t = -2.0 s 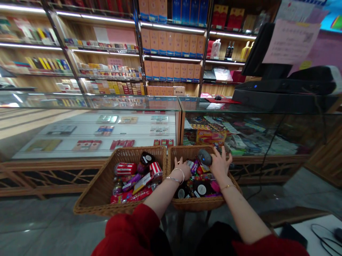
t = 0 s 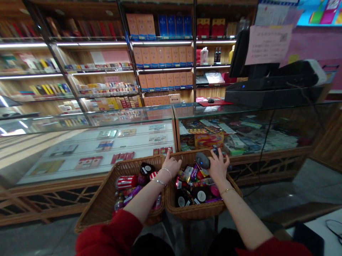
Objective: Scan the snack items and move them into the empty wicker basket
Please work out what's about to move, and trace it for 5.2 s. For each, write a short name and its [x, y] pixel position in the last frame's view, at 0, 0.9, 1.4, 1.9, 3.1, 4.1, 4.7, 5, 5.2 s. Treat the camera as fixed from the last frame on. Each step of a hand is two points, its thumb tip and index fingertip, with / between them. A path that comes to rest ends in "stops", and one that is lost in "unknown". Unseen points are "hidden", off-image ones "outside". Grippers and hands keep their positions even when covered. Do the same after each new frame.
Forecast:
gray handheld barcode scanner: [204, 161] [204, 161] [201, 162] [198, 162] stops
left hand: [177, 170]/[180, 168] [180, 172]/[179, 175] [175, 158]/[175, 153] [176, 162]/[176, 155] stops
right hand: [211, 165]/[207, 159] [211, 164]/[207, 159] [209, 164]/[205, 160] [206, 165]/[201, 161] [205, 166]/[200, 164] stops

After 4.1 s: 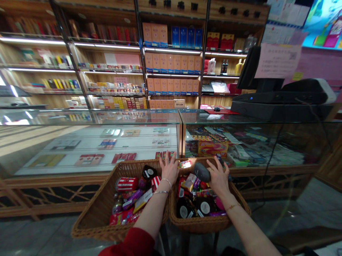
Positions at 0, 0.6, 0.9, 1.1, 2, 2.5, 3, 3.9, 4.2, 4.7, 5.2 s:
gray handheld barcode scanner: [202, 171] [202, 172] [202, 171] [202, 172] [202, 172] [202, 171] [201, 170] [191, 171] [191, 172] [193, 172] [195, 171]
small clear and red candy pack: [185, 164] [185, 165] [185, 164] [185, 165] [185, 165] [185, 164] [184, 163] [168, 164] [162, 165] [154, 174] [152, 175]
right hand: [211, 175]/[205, 172] [211, 175]/[205, 173] [211, 176]/[205, 173] [210, 176]/[204, 173] [211, 176]/[205, 171] [210, 175]/[205, 171] [210, 174]/[204, 168] [198, 173]/[193, 169] [199, 174]/[194, 170] [202, 175]/[196, 170] [204, 174]/[198, 168]

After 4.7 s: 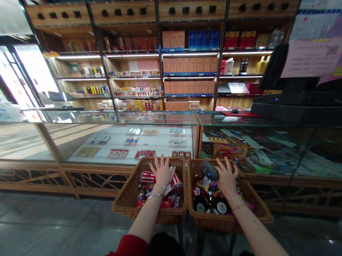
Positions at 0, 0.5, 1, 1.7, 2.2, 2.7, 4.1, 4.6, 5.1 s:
gray handheld barcode scanner: [210, 171] [212, 169] [222, 166] [226, 168] [228, 169] [228, 169] [223, 170] stops
red and yellow snack packet: hidden hidden hidden hidden [207, 177] [207, 169] [205, 161] stops
left hand: [174, 167]/[168, 157] [176, 167]/[170, 157] [195, 166]/[189, 153] [211, 186]/[203, 171] [208, 188]/[204, 177] [203, 175]/[203, 168] [198, 165]/[203, 158] stops
right hand: [219, 174]/[213, 169] [221, 173]/[215, 167] [230, 171]/[225, 164] [236, 173]/[231, 168] [237, 174]/[232, 168] [237, 174]/[232, 169] [233, 175]/[226, 171] stops

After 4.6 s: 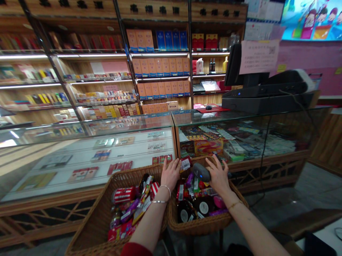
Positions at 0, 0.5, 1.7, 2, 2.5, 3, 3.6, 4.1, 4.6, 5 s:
gray handheld barcode scanner: [201, 172] [201, 172] [202, 172] [202, 172] [202, 172] [202, 172] [200, 170] [194, 172] stops
red and yellow snack packet: [185, 165] [185, 165] [185, 165] [185, 165] [185, 165] [184, 164] [183, 161] [174, 162] [153, 183] [151, 185]
left hand: [179, 171]/[182, 162] [178, 171]/[182, 161] [178, 172]/[182, 161] [178, 171]/[182, 162] [178, 171]/[183, 162] [178, 171]/[182, 162] [177, 170]/[180, 160] [168, 174]/[171, 163] [152, 182]/[145, 168] [156, 182]/[147, 168]
right hand: [211, 173]/[205, 171] [211, 174]/[205, 172] [211, 174]/[204, 172] [210, 174]/[204, 172] [210, 174]/[205, 171] [210, 173]/[204, 170] [209, 170]/[202, 166] [202, 173]/[196, 169] [199, 176]/[192, 171] [201, 177]/[195, 171]

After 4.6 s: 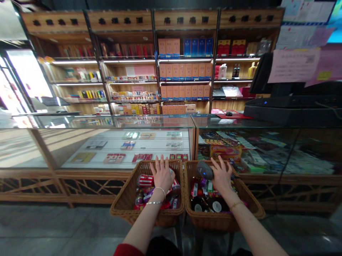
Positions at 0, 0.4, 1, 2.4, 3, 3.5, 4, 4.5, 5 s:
gray handheld barcode scanner: [206, 170] [208, 171] [216, 168] [221, 172] [221, 171] [217, 172] [215, 173] stops
purple snack packet: [203, 182] [203, 182] [203, 182] [204, 176] [205, 170] [199, 163] stops
left hand: [173, 172]/[168, 158] [176, 173]/[169, 159] [192, 169]/[186, 154] [204, 179]/[203, 179] [200, 169]/[203, 168] [195, 166]/[198, 160] stops
right hand: [215, 175]/[209, 169] [218, 176]/[211, 170] [224, 173]/[219, 167] [230, 175]/[224, 170] [229, 176]/[223, 170] [227, 176]/[220, 171] [225, 178]/[218, 173] stops

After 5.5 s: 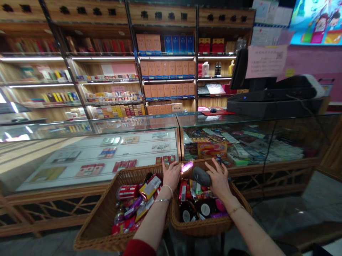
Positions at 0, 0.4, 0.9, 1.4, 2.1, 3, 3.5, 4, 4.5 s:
gray handheld barcode scanner: [202, 176] [202, 177] [202, 177] [202, 176] [202, 176] [199, 173] [190, 175] [191, 175] [197, 174]
purple snack packet: [186, 167] [186, 167] [186, 167] [186, 167] [186, 167] [181, 163] [164, 170] [117, 200] [116, 223]
left hand: [180, 171]/[184, 165] [180, 171]/[185, 164] [181, 172]/[185, 165] [182, 172]/[185, 164] [181, 171]/[184, 164] [176, 169]/[179, 162] [161, 174]/[164, 166] [141, 178]/[135, 167] [154, 176]/[141, 165]
right hand: [211, 180]/[204, 175] [210, 180]/[203, 175] [210, 180]/[203, 176] [212, 179]/[203, 173] [212, 179]/[204, 173] [208, 175]/[201, 170] [198, 177]/[192, 173] [199, 178]/[194, 173] [205, 177]/[199, 172]

